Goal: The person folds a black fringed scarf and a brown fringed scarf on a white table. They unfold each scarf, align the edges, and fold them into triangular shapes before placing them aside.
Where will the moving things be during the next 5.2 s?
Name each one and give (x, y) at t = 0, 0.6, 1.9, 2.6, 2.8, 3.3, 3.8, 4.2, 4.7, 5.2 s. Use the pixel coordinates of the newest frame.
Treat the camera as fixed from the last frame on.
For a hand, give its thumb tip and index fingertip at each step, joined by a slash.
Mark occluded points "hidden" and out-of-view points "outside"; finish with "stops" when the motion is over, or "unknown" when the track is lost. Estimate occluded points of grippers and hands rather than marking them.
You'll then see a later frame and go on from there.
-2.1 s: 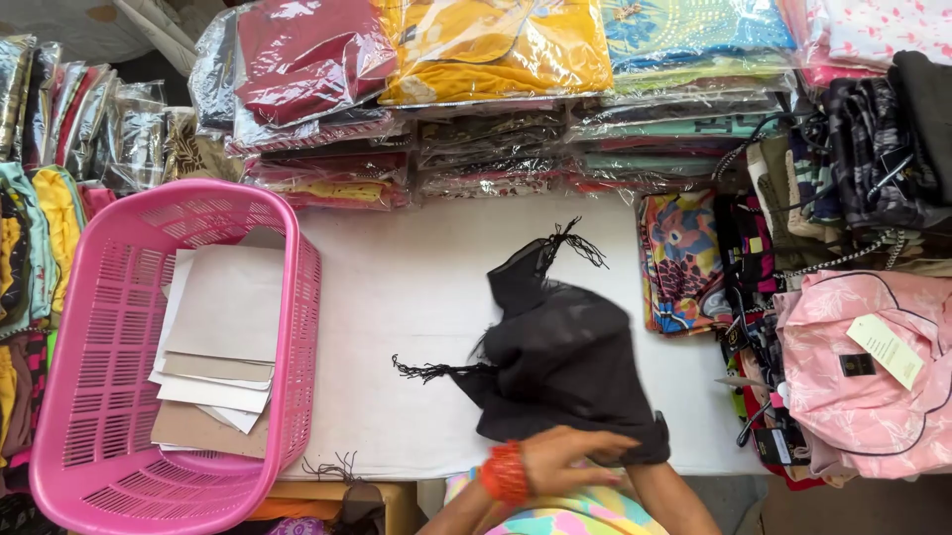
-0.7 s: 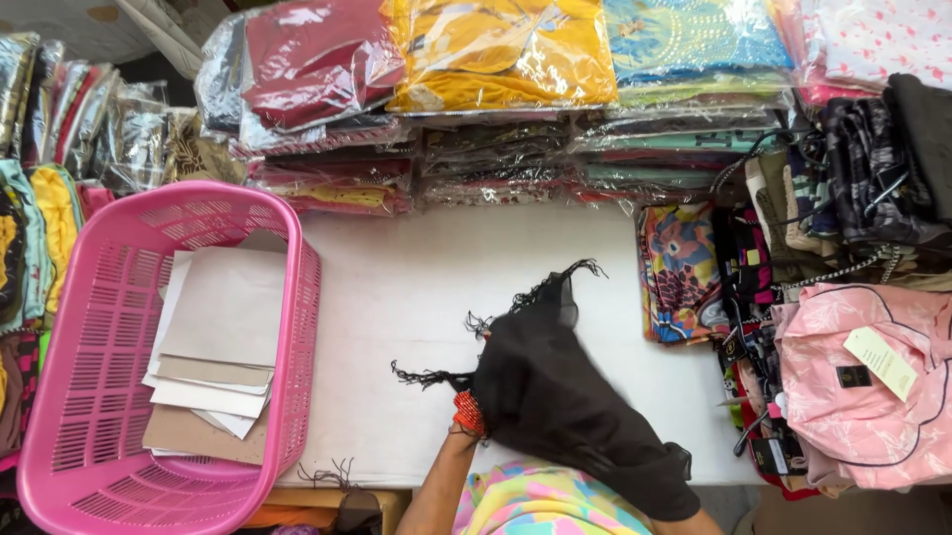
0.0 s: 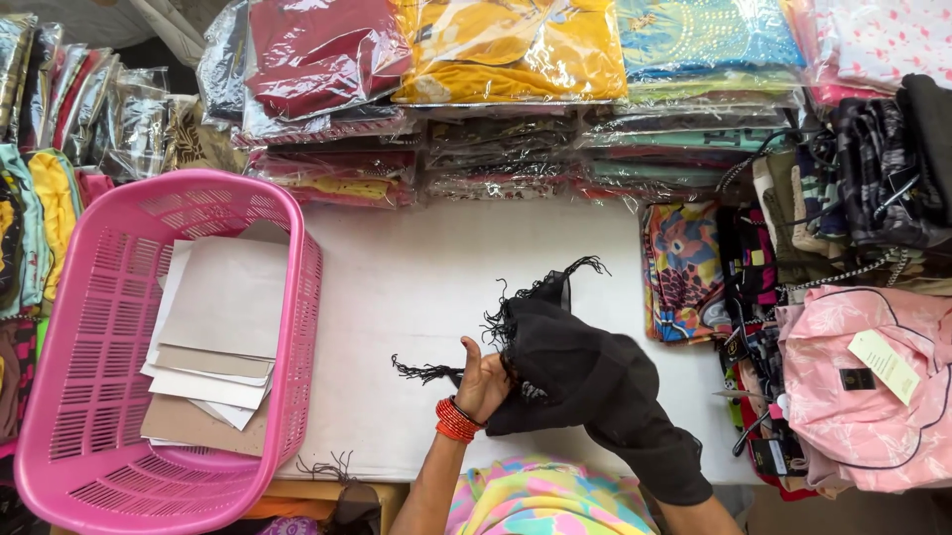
black fringed scarf: (577, 379) (566, 368) (512, 363) (484, 353) (500, 339) (649, 320) (661, 399) (566, 469) (514, 413) (520, 324)
left hand: (466, 341)/(518, 370) (481, 347)/(490, 348) (423, 358)/(399, 379) (383, 335)/(373, 340) (380, 309)/(359, 291) (393, 295)/(385, 276) (376, 312)/(348, 271) (221, 429)/(222, 415) (335, 342)/(344, 332) (457, 262)/(452, 256)
right hand: (589, 414)/(597, 376) (621, 423)/(622, 397) (618, 342)/(637, 325) (692, 308)/(687, 302) (766, 285)/(763, 286) outside outside (920, 423)/(936, 413) (782, 361)/(775, 346) (668, 267)/(671, 264)

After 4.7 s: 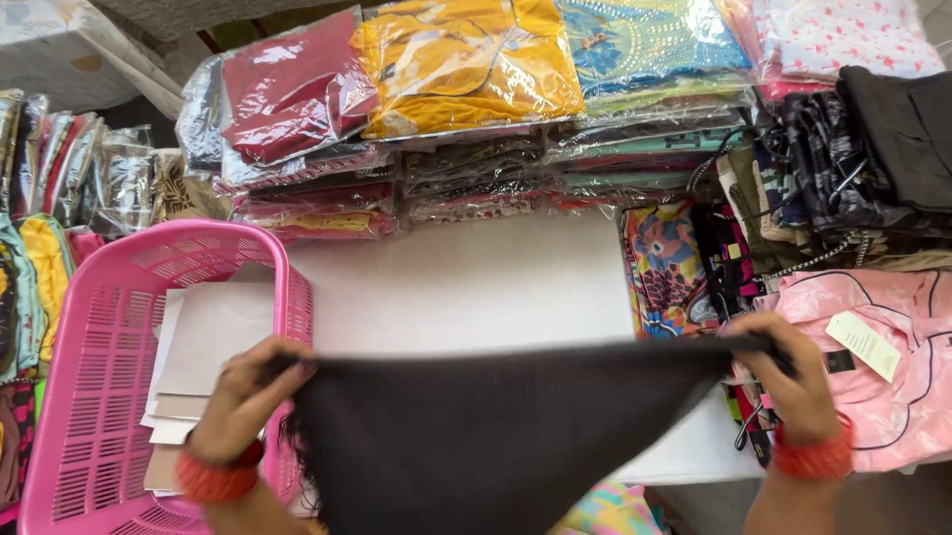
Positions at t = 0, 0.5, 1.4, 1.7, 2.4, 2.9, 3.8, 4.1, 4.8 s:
black fringed scarf: (483, 428) (500, 338) (525, 300) (497, 307) (492, 344) (489, 349) (488, 346) (493, 349) (498, 362)
left hand: (303, 375)/(312, 364) (433, 283)/(428, 278) (440, 273)/(426, 252) (436, 335)/(434, 331) (463, 415)/(465, 411) (457, 430)/(454, 434) (451, 445)/(422, 434) (453, 444)/(424, 427) (460, 461)/(446, 463)
right hand: (738, 350)/(730, 337) (638, 268)/(641, 265) (648, 225)/(653, 219) (563, 286)/(562, 272) (513, 396)/(508, 387) (549, 345)/(563, 330) (547, 345)/(561, 336) (556, 351)/(566, 341) (555, 383)/(568, 352)

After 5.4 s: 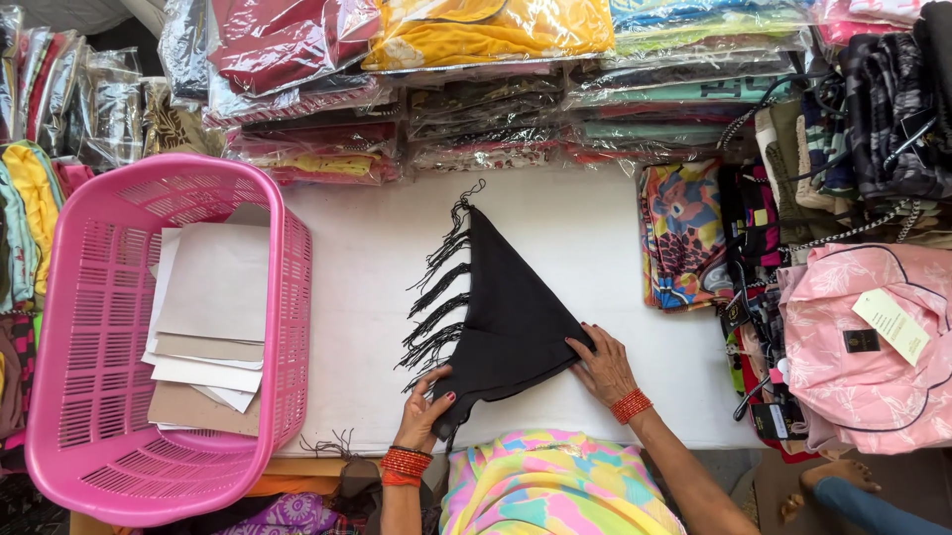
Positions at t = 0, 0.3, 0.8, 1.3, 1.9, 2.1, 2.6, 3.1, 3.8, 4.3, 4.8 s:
black fringed scarf: (506, 324) (507, 316) (511, 304) (509, 293) (508, 287) (506, 288) (510, 288) (502, 289) (504, 293) stops
left hand: (453, 398)/(443, 368) (455, 381)/(456, 367) (440, 331)/(443, 325) (474, 222)/(476, 226) (440, 210)/(448, 222) (428, 214)/(423, 221) (471, 248)/(477, 222) (464, 289)/(454, 278) (475, 332)/(460, 319) (506, 290)/(497, 266) (507, 258)/(510, 225)
right hand: (573, 365)/(569, 337) (577, 362)/(568, 336) (587, 356)/(579, 342) (584, 340)/(588, 339) (583, 337)/(590, 337) (582, 338)/(589, 337) (582, 338)/(590, 337) (575, 341)/(589, 339) (576, 342)/(588, 337) (515, 347)/(527, 309) (556, 356)/(567, 317)

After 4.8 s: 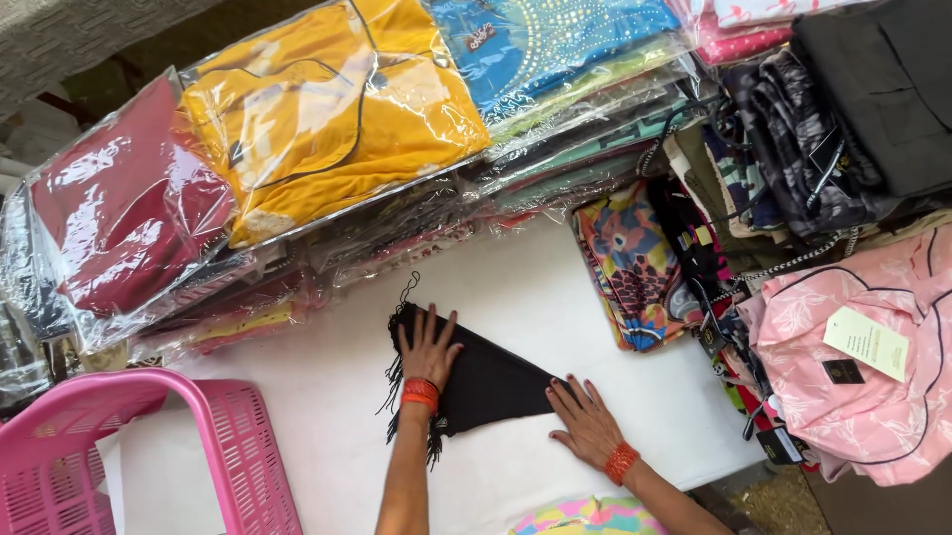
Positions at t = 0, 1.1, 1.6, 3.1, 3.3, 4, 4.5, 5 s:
black fringed scarf: (479, 379) (472, 388) (421, 417) (634, 279) (636, 286) outside outside (899, 279)
left hand: (466, 347)/(458, 312) (415, 349)/(421, 340) (375, 397)/(373, 386) (608, 205)/(613, 202) (593, 215)/(597, 209) (810, 394)/(803, 381) (912, 359)/(892, 357) (827, 279)/(809, 287)
right hand: (547, 433)/(546, 388) (545, 390)/(563, 384) (507, 399)/(517, 392) (674, 351)/(688, 349) (676, 361)/(689, 357) outside outside (925, 201)/(941, 187)

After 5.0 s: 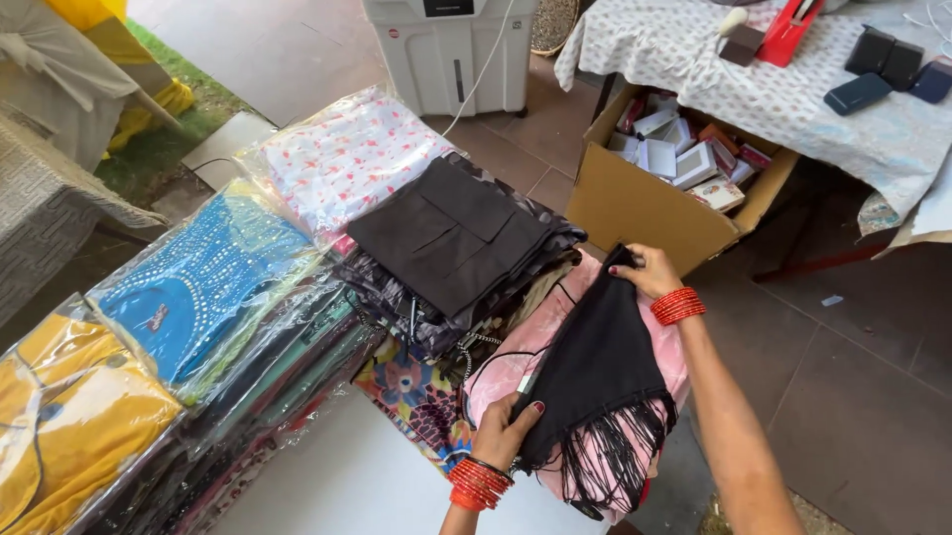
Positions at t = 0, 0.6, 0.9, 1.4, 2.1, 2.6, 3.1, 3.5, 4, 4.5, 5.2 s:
black fringed scarf: (598, 369) (611, 344) outside stops
left hand: (539, 406)/(537, 414) (517, 401)/(499, 396) (445, 464)/(434, 455) outside outside outside outside outside outside outside outside
right hand: (612, 269)/(619, 251) (625, 257)/(635, 231) (646, 267)/(646, 245) (458, 533)/(437, 507) outside outside outside outside (444, 331)/(424, 329) (406, 471)/(398, 466) outside

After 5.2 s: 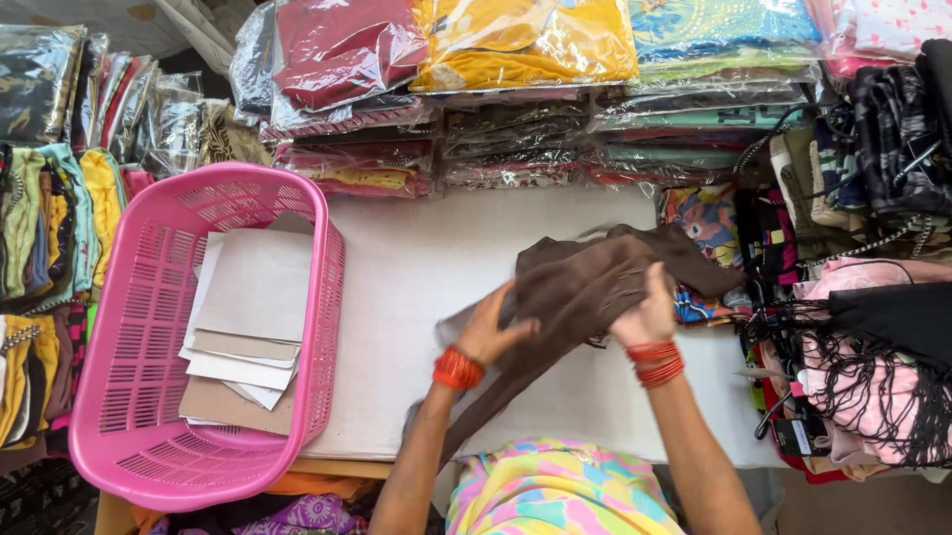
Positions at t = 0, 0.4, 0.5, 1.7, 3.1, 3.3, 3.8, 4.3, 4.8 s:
brown fringed scarf: (580, 297) (590, 291) (593, 292) (542, 352) (565, 368) (553, 367) (534, 360) (521, 365) (489, 349)
left hand: (540, 334)/(519, 284) (491, 399)/(493, 395) (467, 381)/(472, 378) (453, 337)/(433, 303) (481, 363)/(476, 358) (449, 342)/(453, 342) (402, 350)/(416, 347) (401, 369)/(423, 366) (352, 296)/(353, 284)
right hand: (648, 263)/(613, 251) (730, 248)/(686, 227) (735, 256)/(692, 235) (622, 345)/(653, 314) (643, 369)/(647, 363) (664, 366)/(667, 363) (648, 397)/(648, 393) (616, 363)/(642, 346) (565, 377)/(576, 369)

